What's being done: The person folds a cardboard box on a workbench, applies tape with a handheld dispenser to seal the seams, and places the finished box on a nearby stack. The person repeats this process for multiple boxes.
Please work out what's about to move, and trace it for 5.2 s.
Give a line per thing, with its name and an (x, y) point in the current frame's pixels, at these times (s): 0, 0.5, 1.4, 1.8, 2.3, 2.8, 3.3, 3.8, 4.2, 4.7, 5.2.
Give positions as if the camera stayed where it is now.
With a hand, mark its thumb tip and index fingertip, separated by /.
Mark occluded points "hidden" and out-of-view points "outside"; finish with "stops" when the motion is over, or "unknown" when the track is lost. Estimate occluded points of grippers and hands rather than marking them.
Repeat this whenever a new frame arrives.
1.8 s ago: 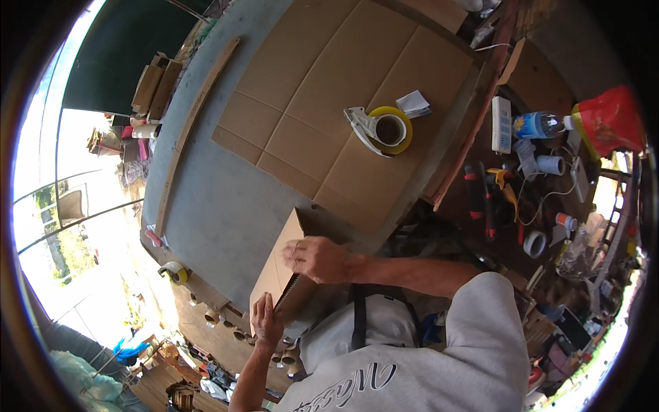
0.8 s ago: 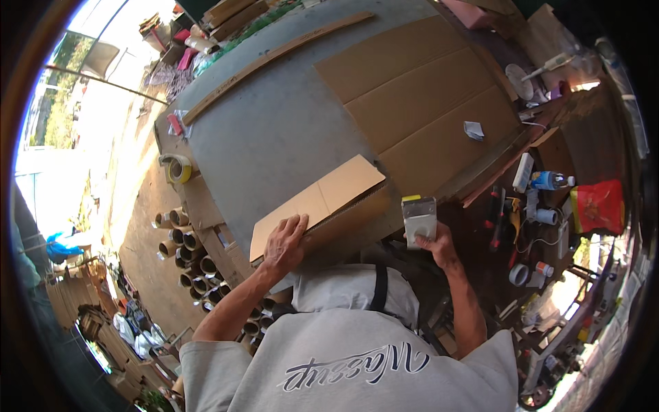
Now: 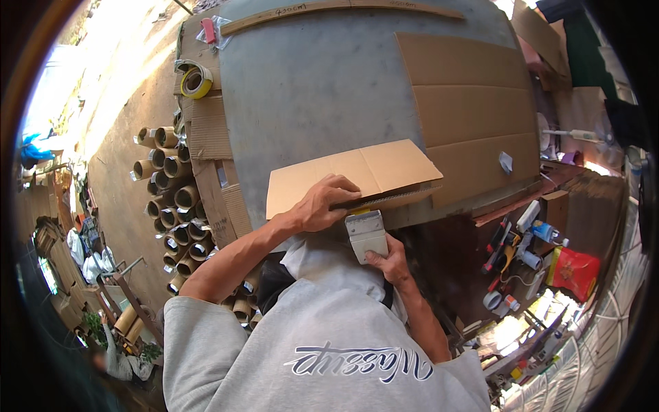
white tape dispenser with yellow roll: (367, 235) (369, 236) (375, 227) (373, 227) (372, 229) (371, 227) (368, 230) (375, 237) (375, 261) (364, 241) (363, 242)
left hand: (352, 211)/(359, 197) (362, 211)/(361, 212) (363, 172)/(359, 183) (355, 157)/(352, 167) (358, 177)/(348, 176) (354, 196)/(371, 181) (335, 214)/(351, 182) (340, 204)/(353, 180) (337, 205)/(350, 181) (340, 204)/(348, 179) (363, 195)/(365, 180)
right hand: (363, 253)/(364, 238) (367, 254)/(367, 241) (379, 235)/(371, 237) (377, 234)/(371, 238) (376, 233)/(370, 239) (375, 228)/(369, 235) (373, 226)/(370, 236) (382, 232)/(375, 246) (381, 261)/(375, 269) (364, 234)/(368, 242) (363, 234)/(367, 237)

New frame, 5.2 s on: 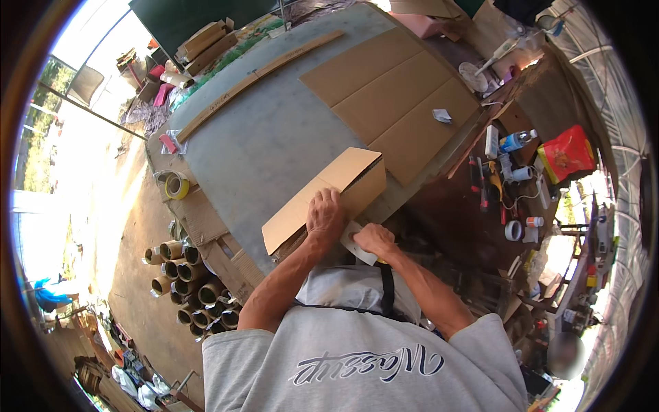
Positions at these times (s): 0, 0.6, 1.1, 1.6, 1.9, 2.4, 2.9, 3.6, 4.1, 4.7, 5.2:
white tape dispenser with yellow roll: (359, 243) (388, 223) (387, 215) (383, 207) (380, 206) (379, 204) (385, 220) (377, 221) (387, 234) (338, 273) (326, 264)
left hand: (339, 207)/(333, 194) (377, 194)/(372, 190) (347, 166)/(346, 170) (344, 164)/(341, 168) (348, 167)/(345, 165) (360, 189)/(362, 162) (359, 190)/(357, 164) (365, 189)/(352, 166) (364, 183)/(358, 172) (323, 244)/(327, 246) (282, 208)/(281, 208)
right hand: (357, 237)/(364, 241) (396, 235)/(395, 228) (395, 214)/(390, 221) (387, 202)/(387, 215) (383, 200)/(384, 214) (382, 198)/(383, 213) (386, 214)/(390, 228) (374, 211)/(384, 224) (384, 229)/(396, 233) (344, 277)/(344, 271) (331, 261)/(329, 268)

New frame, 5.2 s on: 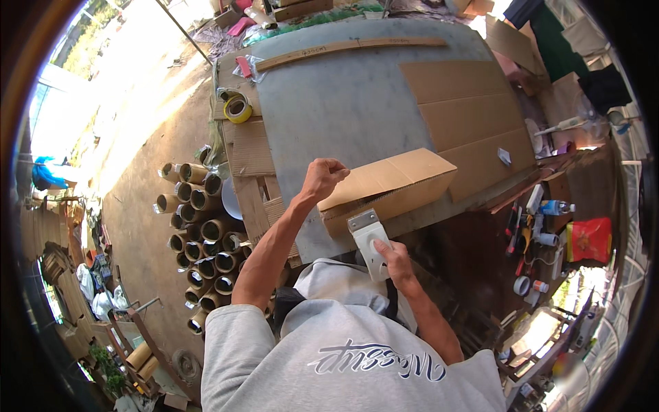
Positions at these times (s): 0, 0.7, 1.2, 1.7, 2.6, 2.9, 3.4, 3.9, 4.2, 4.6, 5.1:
long brown cardboard box: (386, 187) (386, 189) (383, 190) (385, 189) (387, 187) (386, 190) (388, 192) (382, 178) (376, 177) stops
white tape dispenser with yellow roll: (370, 243) (368, 238) (369, 239) (376, 263) (366, 245) (365, 248) (361, 262) (399, 270) (402, 283) (387, 282) (360, 285)
left hand: (346, 172)/(343, 173) (348, 186)/(346, 178) (345, 221)/(359, 188) (347, 211)/(356, 185) (363, 212)/(353, 189) (363, 213)/(352, 193) (357, 207)/(350, 193) (337, 208)/(325, 193) (362, 245)/(358, 234) (359, 243)/(366, 222) (348, 252)/(360, 257)
right hand: (377, 241)/(369, 249) (374, 233)/(369, 246) (374, 233)/(370, 247) (382, 259)/(376, 272) (366, 237)/(369, 246) (363, 236)/(371, 242) (361, 253)/(367, 258) (404, 272)/(396, 277) (408, 289)/(401, 285) (392, 288)/(385, 284) (363, 300)/(368, 290)

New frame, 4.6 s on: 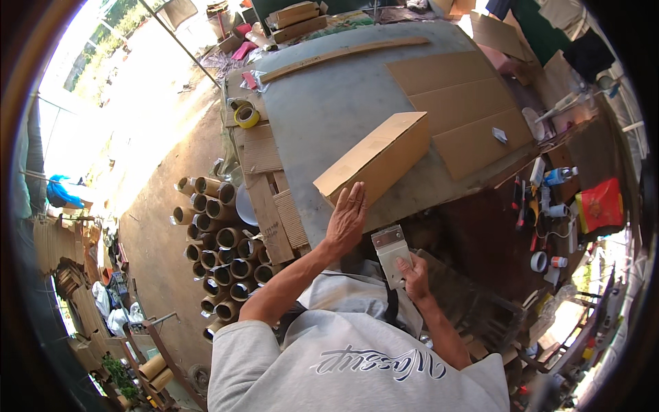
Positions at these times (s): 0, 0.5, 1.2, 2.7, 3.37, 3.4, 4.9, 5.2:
white tape dispenser with yellow roll: (392, 255) (364, 256) (322, 239) (328, 240) (392, 242) (397, 238) (393, 247) (384, 253)
left hand: (363, 222)/(367, 201) (346, 216)/(362, 228) (320, 204)/(321, 211) (348, 207)/(354, 168) (341, 204)/(354, 166) (341, 204)/(354, 166) (328, 179)/(329, 186) (329, 174)/(326, 173)
right hand: (398, 259)/(391, 259) (367, 269)/(373, 263) (321, 239)/(331, 247) (313, 242)/(330, 247) (376, 251)/(390, 249) (378, 249)/(392, 246) (389, 242)/(399, 254) (385, 254)/(387, 258)

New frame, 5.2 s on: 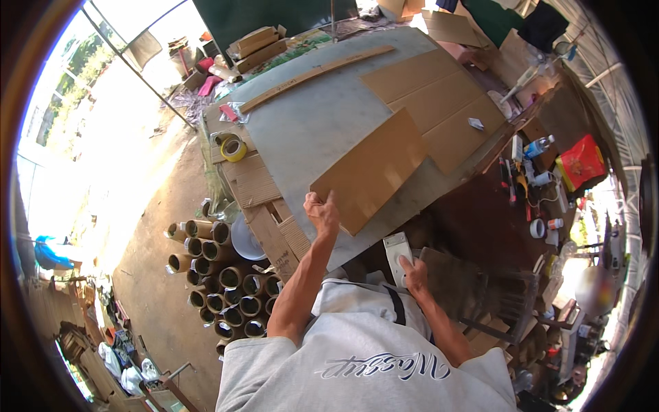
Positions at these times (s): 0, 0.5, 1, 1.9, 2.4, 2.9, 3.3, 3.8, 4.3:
white tape dispenser with yellow roll: (398, 257) (387, 259) (357, 260) (338, 252) (339, 253) (394, 259) (395, 224) (395, 232) (433, 225)
left hand: (332, 193)/(328, 193) (349, 233)/(343, 230) (341, 237)/(343, 242) (338, 186)/(337, 182) (354, 222)/(347, 184) (345, 217)/(345, 181) (344, 219)/(344, 182) (347, 218)/(349, 181) (344, 205)/(337, 182)
right hand: (401, 258)/(402, 262) (389, 274)/(396, 265) (360, 269)/(370, 267) (329, 260)/(345, 262) (324, 261)/(341, 260) (377, 271)/(392, 270) (383, 231)/(394, 224) (375, 237)/(389, 236) (420, 220)/(430, 225)

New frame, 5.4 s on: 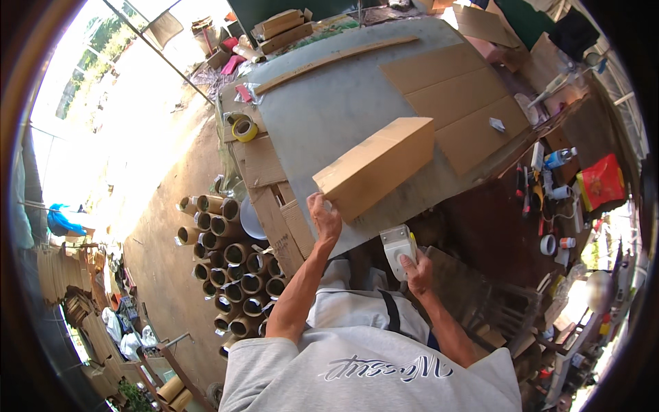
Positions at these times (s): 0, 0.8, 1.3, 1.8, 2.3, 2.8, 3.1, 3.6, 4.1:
white tape dispenser with yellow roll: (398, 250) (341, 240) (330, 229) (328, 227) (331, 231) (392, 249) (393, 218) stops
left hand: (337, 200)/(328, 196) (321, 201)/(324, 208) (317, 161)/(319, 169) (343, 171)/(344, 163) (350, 201)/(355, 164) (344, 200)/(354, 164) (344, 200)/(353, 164) (348, 199)/(358, 164) (353, 195)/(360, 160)
right hand: (402, 255)/(404, 247) (338, 246)/(354, 249) (319, 236)/(337, 241) (315, 234)/(330, 240) (312, 237)/(329, 241) (374, 257)/(388, 258) (377, 225)/(388, 220) (374, 226)/(389, 226) (375, 217)/(387, 221)

